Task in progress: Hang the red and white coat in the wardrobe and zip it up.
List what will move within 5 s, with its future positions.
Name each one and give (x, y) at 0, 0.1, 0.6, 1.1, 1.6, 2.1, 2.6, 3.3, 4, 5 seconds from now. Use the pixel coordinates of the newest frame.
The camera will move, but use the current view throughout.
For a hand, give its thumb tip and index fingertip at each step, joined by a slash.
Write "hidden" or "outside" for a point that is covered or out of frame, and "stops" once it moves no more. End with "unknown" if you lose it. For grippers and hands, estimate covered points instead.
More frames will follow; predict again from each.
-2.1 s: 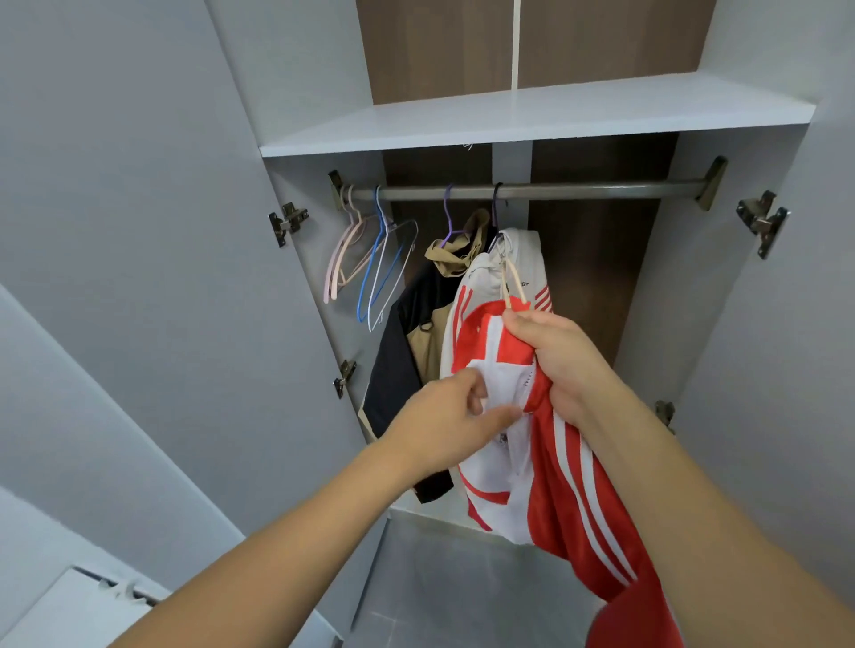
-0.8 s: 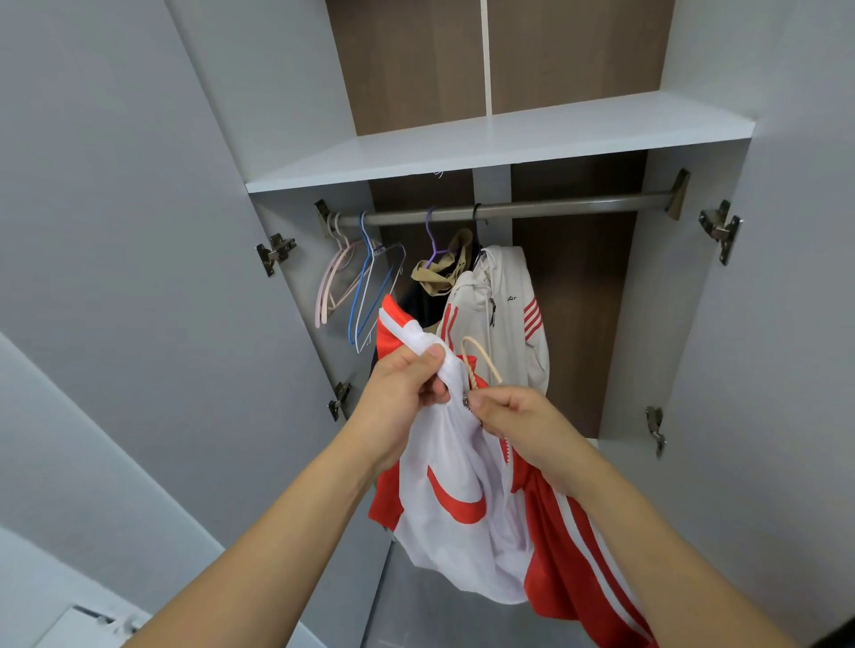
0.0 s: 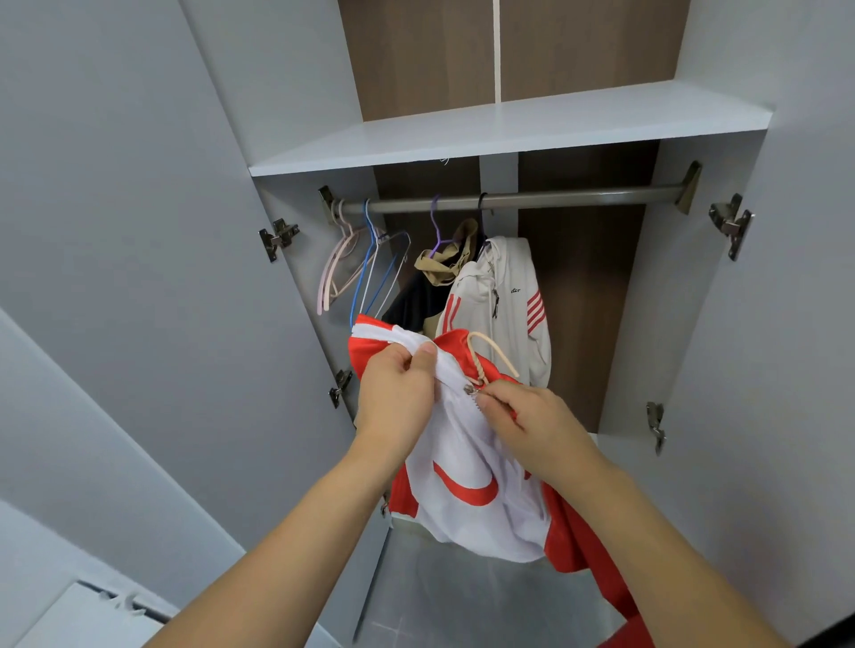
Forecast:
red and white coat: (481, 461) (483, 467) (491, 449) (475, 471) (506, 458) (495, 466) (490, 458) (496, 447) (511, 460) (502, 438)
cream hanger: (481, 374) (487, 371) (482, 353) (497, 361) (465, 331) (466, 335) (470, 320) (469, 275) (474, 312) (513, 283)
left hand: (424, 343)/(423, 383) (424, 348)/(415, 390) (414, 372)/(415, 400) (292, 369)/(304, 387) (463, 383)/(443, 402) (466, 399)/(444, 405) (452, 415)/(417, 432) (450, 407)/(420, 420) (415, 345)/(407, 317) (463, 327)/(464, 340)
right hand: (481, 394)/(483, 413) (490, 392)/(489, 407) (485, 363)/(486, 383) (504, 367)/(519, 389) (477, 339)/(488, 367) (476, 343)/(480, 369) (471, 330)/(478, 358) (476, 307)/(472, 330) (484, 304)/(482, 333) (546, 286)/(521, 280)

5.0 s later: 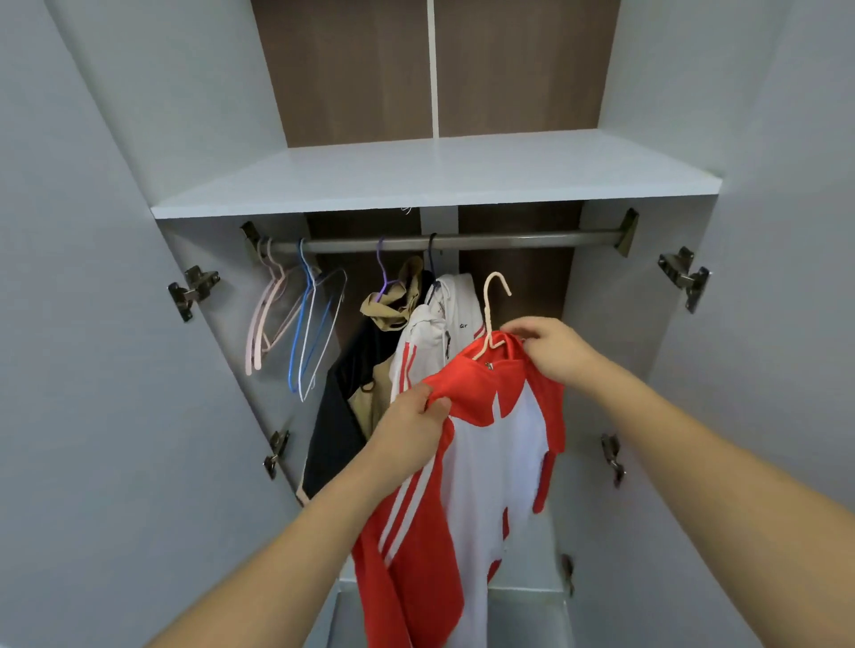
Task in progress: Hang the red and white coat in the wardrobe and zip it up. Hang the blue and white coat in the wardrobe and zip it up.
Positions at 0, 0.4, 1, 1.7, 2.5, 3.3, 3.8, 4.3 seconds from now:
red and white coat: (461, 481) (499, 463) (476, 424) (470, 433) (466, 415) stops
cream hanger: (488, 341) (502, 299) (470, 266) stops
left hand: (442, 397)/(445, 413) (484, 358)/(494, 346) (466, 313)/(466, 307) (466, 320)/(454, 309) (558, 398)/(568, 357) unknown
right hand: (522, 343)/(495, 336) (513, 293)/(497, 288) (482, 255)/(472, 246) (510, 288)/(512, 267) (646, 433)/(662, 382) unknown

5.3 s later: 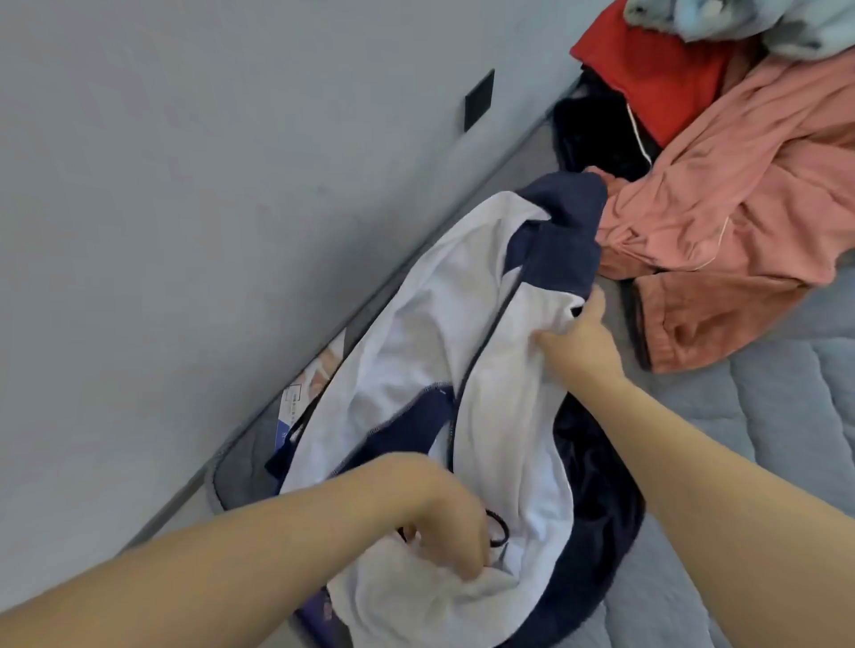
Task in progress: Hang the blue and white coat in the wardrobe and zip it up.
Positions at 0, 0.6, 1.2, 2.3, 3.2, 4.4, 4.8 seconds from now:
blue and white coat: (474, 401) (486, 455) outside hidden hidden hidden hidden
left hand: (475, 555)/(459, 561) (444, 458)/(442, 457) outside/(234, 546) unknown
right hand: (543, 329)/(587, 292) (505, 337)/(531, 352) outside/(177, 549) unknown

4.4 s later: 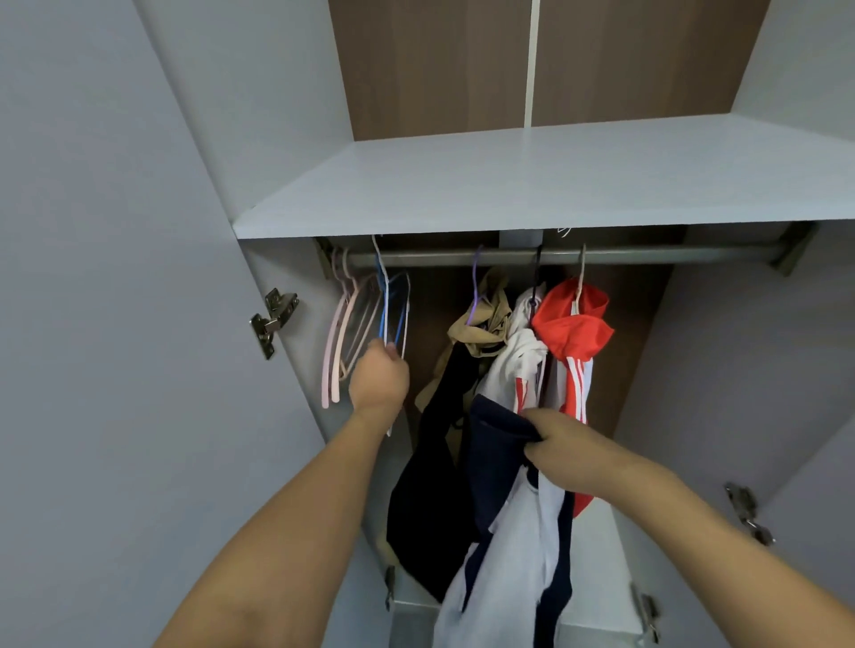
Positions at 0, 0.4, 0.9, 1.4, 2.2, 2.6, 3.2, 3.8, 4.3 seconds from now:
blue and white coat: (514, 528) (553, 547) (636, 600) outside (790, 611) (799, 585) (692, 540) (670, 469) (656, 485)
white wire hanger: (395, 327) (429, 427) outside outside (754, 518) (709, 457) (692, 399) (666, 358) (665, 359)
left hand: (387, 344)/(387, 355) (396, 473)/(389, 500) outside outside (744, 613)/outside (759, 621)/(688, 533) (674, 437)/(684, 444) (625, 373)/(622, 379) (632, 395)/(623, 419)
right hand: (535, 446)/(523, 450) (589, 434)/(577, 429) (637, 433)/(624, 428) (740, 429)/(753, 455) (820, 396)/(827, 381) outside (781, 380)/(761, 349) (774, 332)/(755, 293) (708, 341)/(711, 346)

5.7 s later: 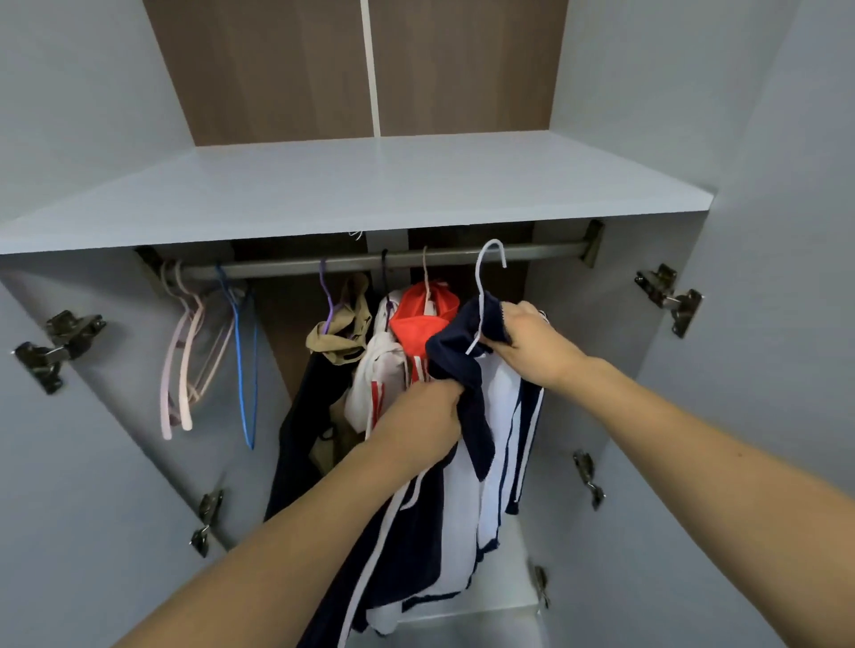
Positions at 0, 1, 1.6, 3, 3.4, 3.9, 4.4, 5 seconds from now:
blue and white coat: (461, 474) (471, 426) (440, 429) (445, 451) (459, 478) (446, 490) (440, 505) (440, 508)
left hand: (449, 397)/(452, 411) (464, 379)/(463, 361) (462, 490)/(458, 464) (477, 498)/(469, 495) (498, 536)/(504, 535) (473, 537)/(476, 540) (478, 539)/(477, 536) (475, 534)/(470, 523)
right hand: (479, 337)/(484, 332) (502, 358)/(506, 372) (467, 448)/(469, 438) (509, 498)/(510, 499) (512, 519)/(512, 519) (506, 533)/(507, 532) (491, 539)/(492, 527) (487, 539)/(498, 541)

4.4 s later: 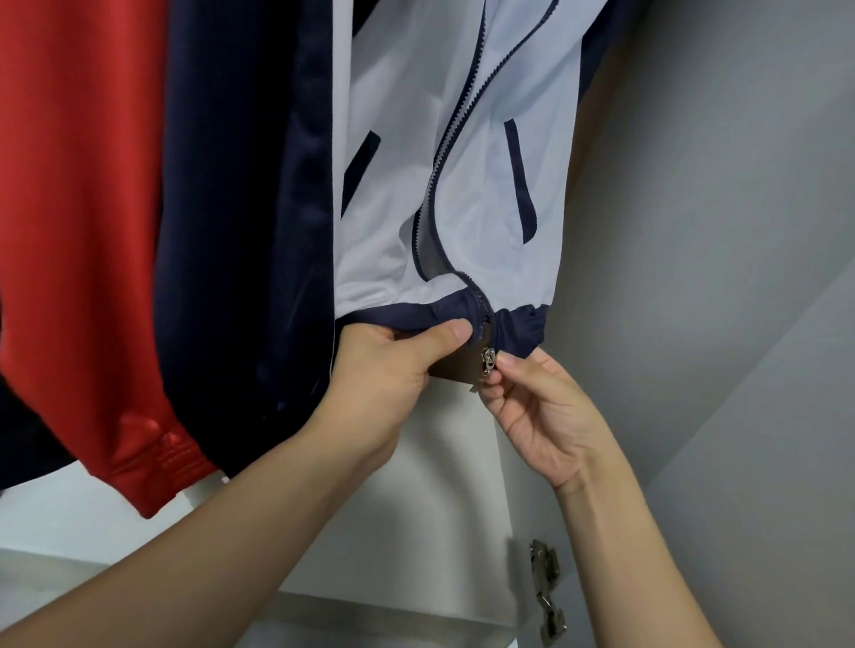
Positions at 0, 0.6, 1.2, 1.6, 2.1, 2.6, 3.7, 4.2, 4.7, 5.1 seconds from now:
blue and white coat: (381, 187) (379, 200) (384, 204) (386, 203) (385, 206) (393, 206) (424, 194) (426, 149) (420, 135) (434, 95)
left hand: (462, 330)/(462, 313) (452, 324)/(446, 295) (452, 327)/(447, 299) (451, 324)/(447, 300) (454, 329)/(452, 304) (450, 342)/(442, 384) (477, 319)/(474, 332) (507, 298)/(503, 309) (469, 257)/(477, 259) (497, 247)/(502, 238)
right hand: (490, 360)/(498, 341) (482, 351)/(514, 360) (482, 346)/(513, 354) (483, 344)/(515, 353) (481, 337)/(510, 344) (486, 340)/(510, 343) (526, 331)/(534, 353) (500, 336)/(509, 357) (527, 359)/(534, 372) (514, 313)/(506, 322)

